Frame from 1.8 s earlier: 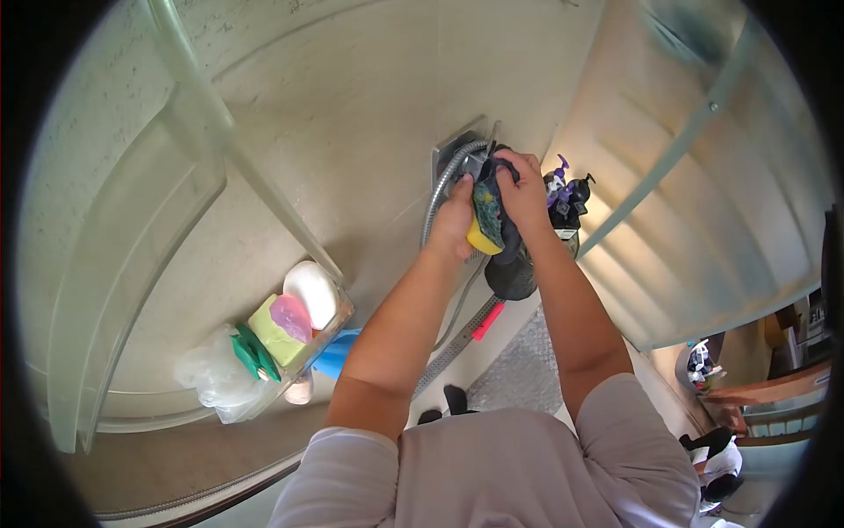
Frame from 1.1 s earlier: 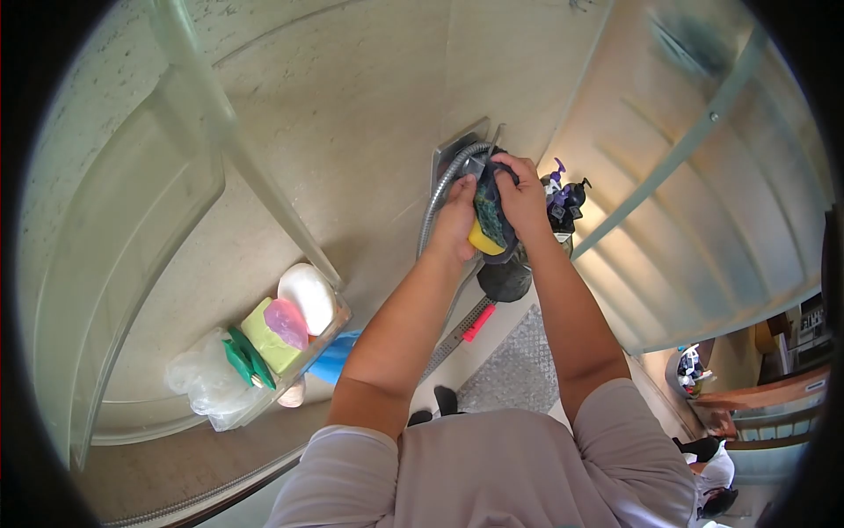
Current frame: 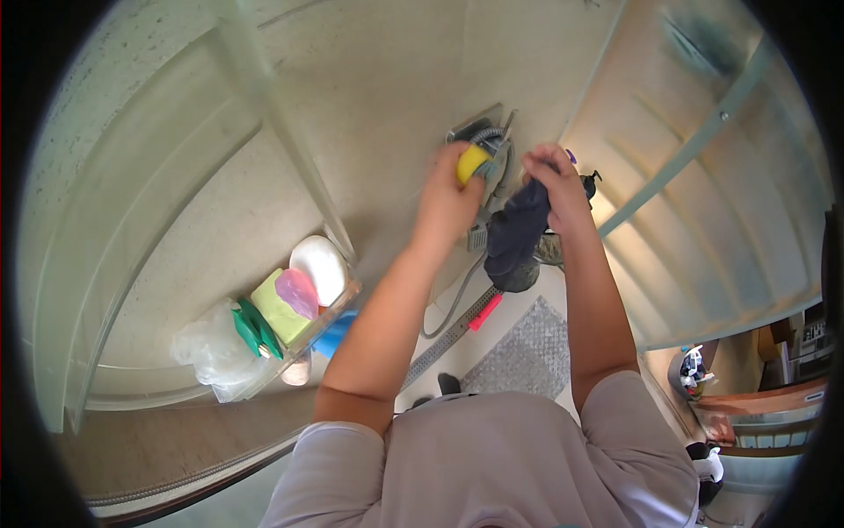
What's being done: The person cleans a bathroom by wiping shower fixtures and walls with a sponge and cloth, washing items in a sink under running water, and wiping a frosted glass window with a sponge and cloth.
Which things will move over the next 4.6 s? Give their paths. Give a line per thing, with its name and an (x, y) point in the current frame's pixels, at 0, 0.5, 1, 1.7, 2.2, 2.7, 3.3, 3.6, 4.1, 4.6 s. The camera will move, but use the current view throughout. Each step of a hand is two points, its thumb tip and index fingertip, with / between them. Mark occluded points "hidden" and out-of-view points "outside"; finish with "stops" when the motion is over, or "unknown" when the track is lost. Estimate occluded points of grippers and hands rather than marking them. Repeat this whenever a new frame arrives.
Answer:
yellow and green sponge: (480, 168) (510, 125) (502, 138) (493, 136) (502, 124) (470, 181) (480, 202) (481, 202) (483, 208) (493, 167)
dark navy cloth: (516, 230) (498, 210) (498, 208) (500, 202) (496, 201) (497, 201) (500, 200) (503, 198) (501, 195) (515, 204)
metal shower hose: (448, 314) (453, 324) (439, 277) (445, 276) (440, 284) (442, 264) (449, 325) (452, 325) (451, 322) (432, 207)
left hand: (468, 175)/(467, 150) (496, 128)/(498, 122) (489, 133)/(488, 130) (479, 122)/(480, 118) (487, 134)/(486, 130) (481, 155)/(494, 137) (487, 155)/(494, 134) (487, 156)/(493, 137) (488, 166)/(488, 140) (493, 165)/(482, 140)
right hand: (529, 160)/(530, 155) (505, 140)/(502, 129) (507, 137)/(506, 127) (509, 129)/(503, 119) (510, 130)/(505, 122) (510, 129)/(505, 121) (511, 128)/(506, 121) (510, 128)/(505, 122) (509, 130)/(505, 123) (501, 147)/(509, 138)

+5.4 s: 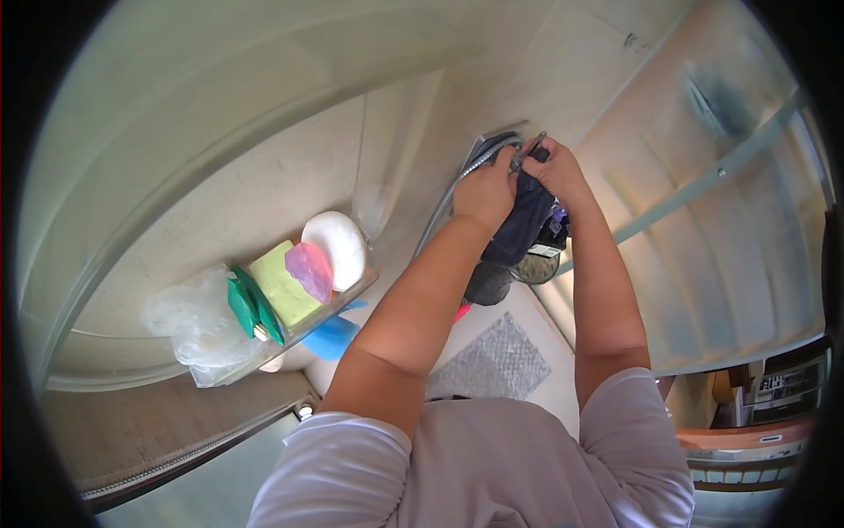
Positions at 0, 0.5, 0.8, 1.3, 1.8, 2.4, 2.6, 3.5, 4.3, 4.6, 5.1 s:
yellow and green sponge: hidden hidden (510, 176) (508, 181) (501, 176) (505, 177) (503, 175) (503, 176) (506, 178) (500, 197) (489, 230)
dark navy cloth: (521, 216) (519, 218) (530, 219) (532, 233) (507, 221) (531, 202) (525, 186) (520, 199) (517, 208) (514, 213) (507, 214)
right hand: (522, 158)/(527, 154) (516, 154)/(524, 152) (556, 156)/(561, 155) (551, 166)/(552, 143) (519, 176)/(518, 154) (559, 165)/(563, 151) (544, 140)/(529, 121) (528, 166)/(532, 162) (531, 173)/(529, 161) (535, 173)/(535, 164) (524, 181)/(527, 170)

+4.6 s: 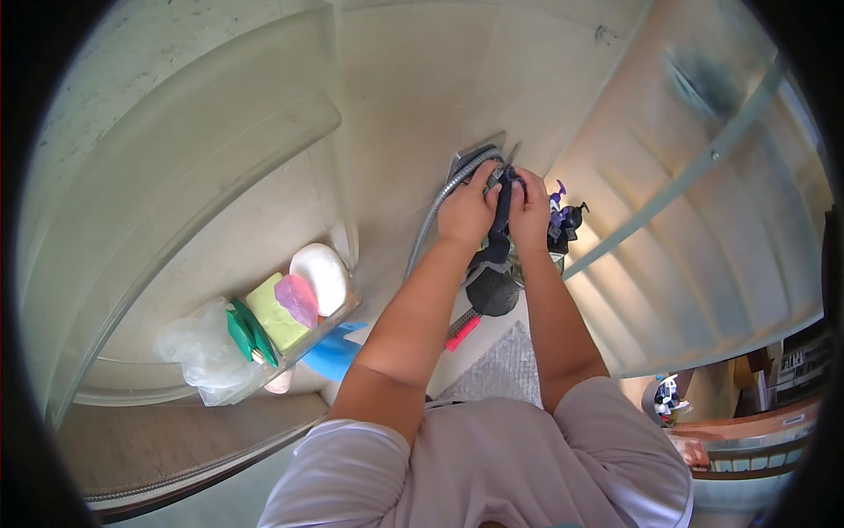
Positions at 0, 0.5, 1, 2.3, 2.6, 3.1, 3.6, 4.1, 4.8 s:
yellow and green sponge: (483, 211) (476, 245) (462, 252) (457, 257) (460, 255) (467, 253) (493, 232) stops
dark navy cloth: (500, 224) (493, 226) (480, 221) (482, 229) (484, 227) (504, 230) (510, 192) (506, 215) (507, 216)
left hand: (498, 188)/(491, 165) (492, 199)/(492, 162) (474, 210)/(472, 159) (470, 210)/(471, 157) (470, 211)/(471, 159) (477, 206)/(483, 162) (501, 183)/(486, 157) (505, 181)/(493, 155) (504, 182)/(484, 150)
right hand: (517, 183)/(516, 173) (507, 191)/(509, 181) (478, 197)/(481, 189) (480, 196)/(510, 175) (482, 179)/(506, 164) (537, 177)/(530, 180) (519, 140)/(522, 126) (522, 167)/(531, 136) (511, 172)/(504, 138)

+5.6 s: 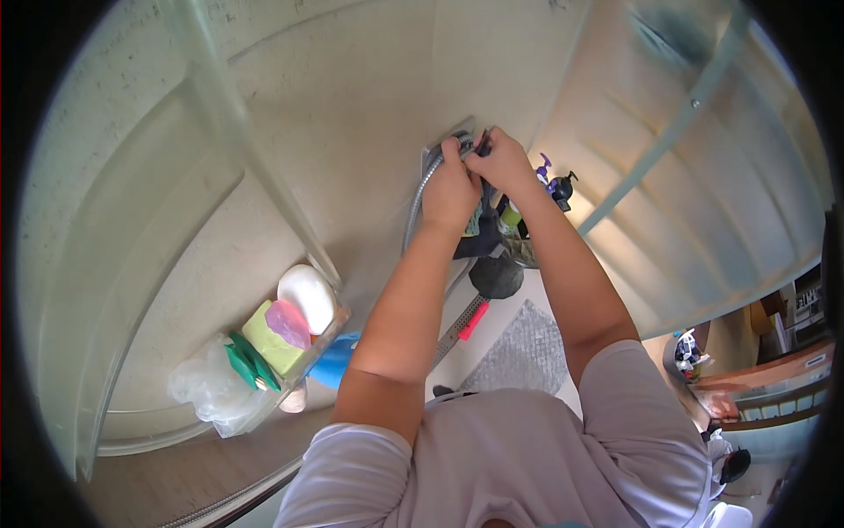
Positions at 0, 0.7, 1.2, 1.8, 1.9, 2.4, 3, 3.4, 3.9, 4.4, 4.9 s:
yellow and green sponge: (472, 222) (474, 219) (471, 218) (459, 207) (452, 208) (441, 201) (461, 241) (467, 244) (423, 374) (412, 384) (456, 251)
dark navy cloth: (485, 218) (491, 216) (511, 218) (516, 238) (546, 245) (754, 388) (488, 262) (462, 292) (462, 292) (449, 288) (524, 197)
metal shower hose: (411, 214) (417, 208) (421, 323) (420, 302) (419, 305) (412, 297) (435, 336) (436, 180) (419, 246) stops
left hand: (476, 171)/(454, 147) (477, 174)/(461, 149) (479, 169)/(473, 156) (470, 163)/(461, 143) (467, 162)/(456, 145) (459, 151)/(452, 140) (476, 176)/(466, 150) (474, 207)/(457, 179) (431, 367)/(426, 358) (415, 376)/(412, 370) (470, 246)/(461, 227)
right hand: (466, 157)/(480, 145) (476, 148)/(484, 142) (526, 180)/(527, 177) (523, 200)/(523, 193) (549, 205)/(550, 197) (739, 290)/(742, 262) (528, 141)/(533, 136) (488, 253)/(506, 230) (490, 333)/(496, 323) (450, 311)/(455, 307) (563, 177)/(555, 166)

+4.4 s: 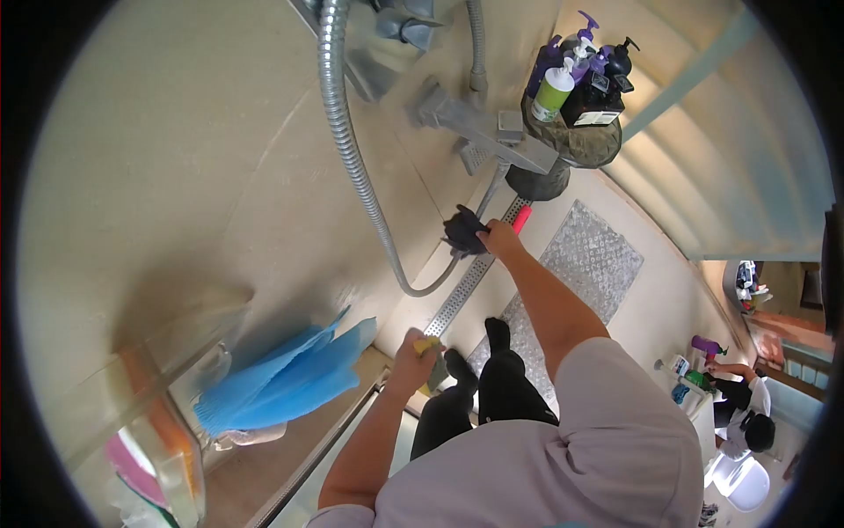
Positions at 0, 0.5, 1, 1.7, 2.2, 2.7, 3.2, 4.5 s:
yellow and green sponge: (431, 362) (447, 190) outside (394, 23) (363, 7) outside outside (378, 214)
dark navy cloth: (464, 231) (644, 18) outside outside outside outside (563, 58) outside
metal shower hose: (353, 165) (353, 165) (399, 304) (373, 278) (436, 371) (428, 360) (438, 319) (325, 226)
left hand: (434, 349)/(429, 340) (483, 170)/(450, 123) outside outside outside outside outside (397, 186)/(352, 108)
right hand: (479, 236)/(486, 229) (708, 7)/outside outside outside outside outside outside outside

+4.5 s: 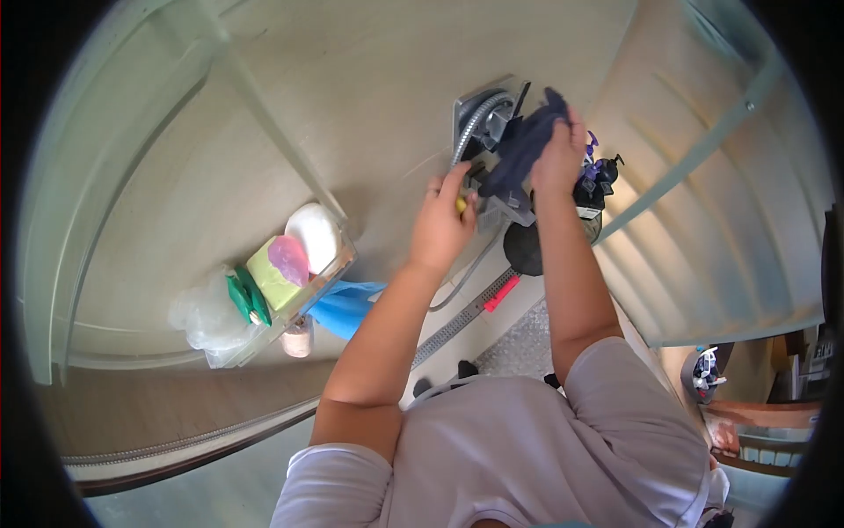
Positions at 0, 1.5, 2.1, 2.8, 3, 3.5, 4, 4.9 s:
yellow and green sponge: (463, 206) (508, 200) (518, 181) (548, 215) (529, 189) (531, 195) (518, 180) (518, 181)
dark navy cloth: (522, 148) (516, 153) (506, 136) (524, 149) (507, 143) (514, 143) (506, 134) (505, 136)
left hand: (472, 199)/(468, 170) (490, 150)/(486, 144) (490, 140)/(481, 138) (537, 175)/(528, 171) (497, 145)/(493, 150) (501, 151)/(495, 149) (490, 138)/(481, 134) (493, 139)/(482, 133)
right hand: (557, 119)/(558, 103) (534, 137)/(546, 126) (499, 113)/(505, 109) (500, 116)/(504, 108) (500, 114)/(503, 108) (508, 121)/(511, 107) stops

